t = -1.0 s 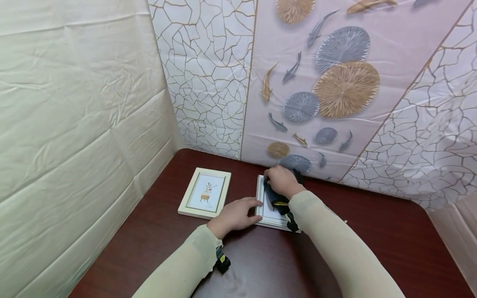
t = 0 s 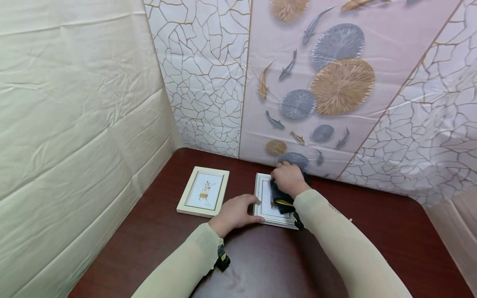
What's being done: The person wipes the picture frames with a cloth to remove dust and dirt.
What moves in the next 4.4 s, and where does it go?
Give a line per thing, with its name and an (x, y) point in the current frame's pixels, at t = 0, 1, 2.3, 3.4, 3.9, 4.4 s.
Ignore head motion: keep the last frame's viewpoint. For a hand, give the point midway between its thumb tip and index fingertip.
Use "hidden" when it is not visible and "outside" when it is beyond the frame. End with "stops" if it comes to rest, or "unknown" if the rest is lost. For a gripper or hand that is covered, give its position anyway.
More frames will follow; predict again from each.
dark gray and yellow cloth: (284, 195) (295, 202) (299, 236) (300, 231) (297, 230) (296, 228)
right hand: (278, 179) (295, 186) (297, 212) (290, 206) (291, 218) (288, 218)

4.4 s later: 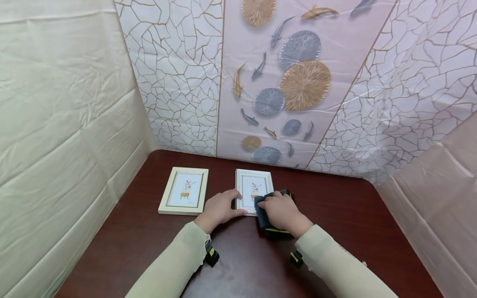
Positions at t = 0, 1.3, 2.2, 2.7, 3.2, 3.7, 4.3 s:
dark gray and yellow cloth: (274, 215) (268, 192) (263, 191) (258, 191) (258, 189) (257, 190) (258, 196)
right hand: (266, 207) (264, 186) (258, 185) (252, 185) (253, 182) (252, 182) (253, 187)

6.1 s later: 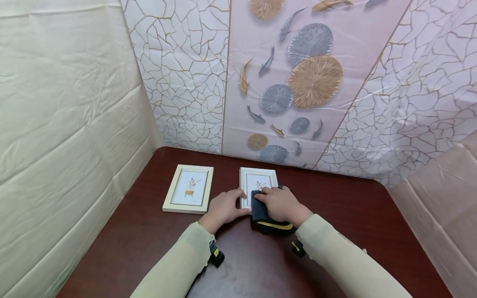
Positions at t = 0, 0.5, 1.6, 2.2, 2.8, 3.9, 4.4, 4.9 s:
dark gray and yellow cloth: (271, 211) (270, 204) (266, 192) (265, 192) (268, 200) (273, 217) stops
right hand: (264, 200) (260, 194) (260, 183) (260, 181) (261, 186) (266, 199) stops

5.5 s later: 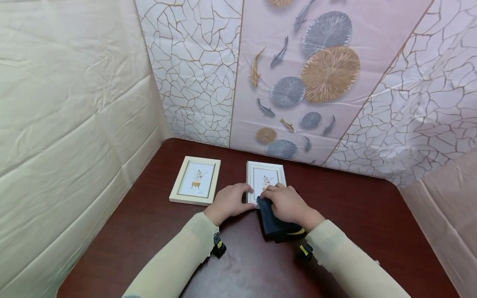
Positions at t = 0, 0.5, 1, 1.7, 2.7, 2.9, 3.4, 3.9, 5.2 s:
dark gray and yellow cloth: (280, 219) (276, 217) (278, 218) (291, 221) (282, 223) (276, 222) (283, 224) (293, 228) (283, 251)
right hand: (271, 198) (268, 199) (266, 199) (282, 200) (275, 199) (268, 199) (279, 200) (292, 203) (279, 230)

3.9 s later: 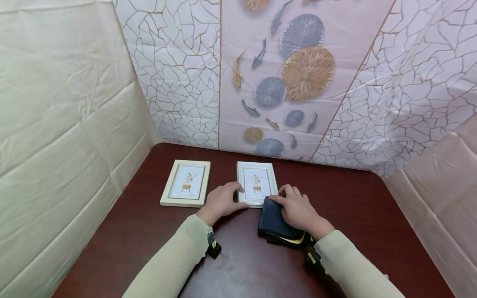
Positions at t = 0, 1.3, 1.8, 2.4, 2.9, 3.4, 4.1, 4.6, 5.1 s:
dark gray and yellow cloth: (282, 223) (272, 246) (254, 246) (255, 248) (258, 248) (253, 251) (239, 246) (235, 235) (236, 229)
left hand: (250, 198) (252, 198) (255, 200) (256, 202) (275, 232) (269, 243) (253, 224) (250, 212) (252, 207)
right hand: (280, 199) (268, 226) (252, 228) (262, 214) (286, 189) stops

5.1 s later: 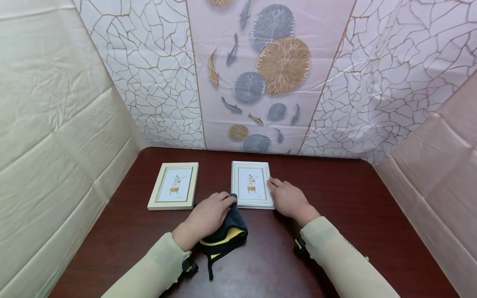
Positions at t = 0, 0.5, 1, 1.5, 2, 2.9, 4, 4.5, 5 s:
dark gray and yellow cloth: (223, 228) (224, 227) (224, 226) (224, 225) (226, 221) (227, 211) (230, 196) (230, 192) (231, 190)
left hand: (239, 205) (240, 202) (242, 200) (241, 199) (239, 196) (240, 186) (241, 174) (241, 172) (240, 170)

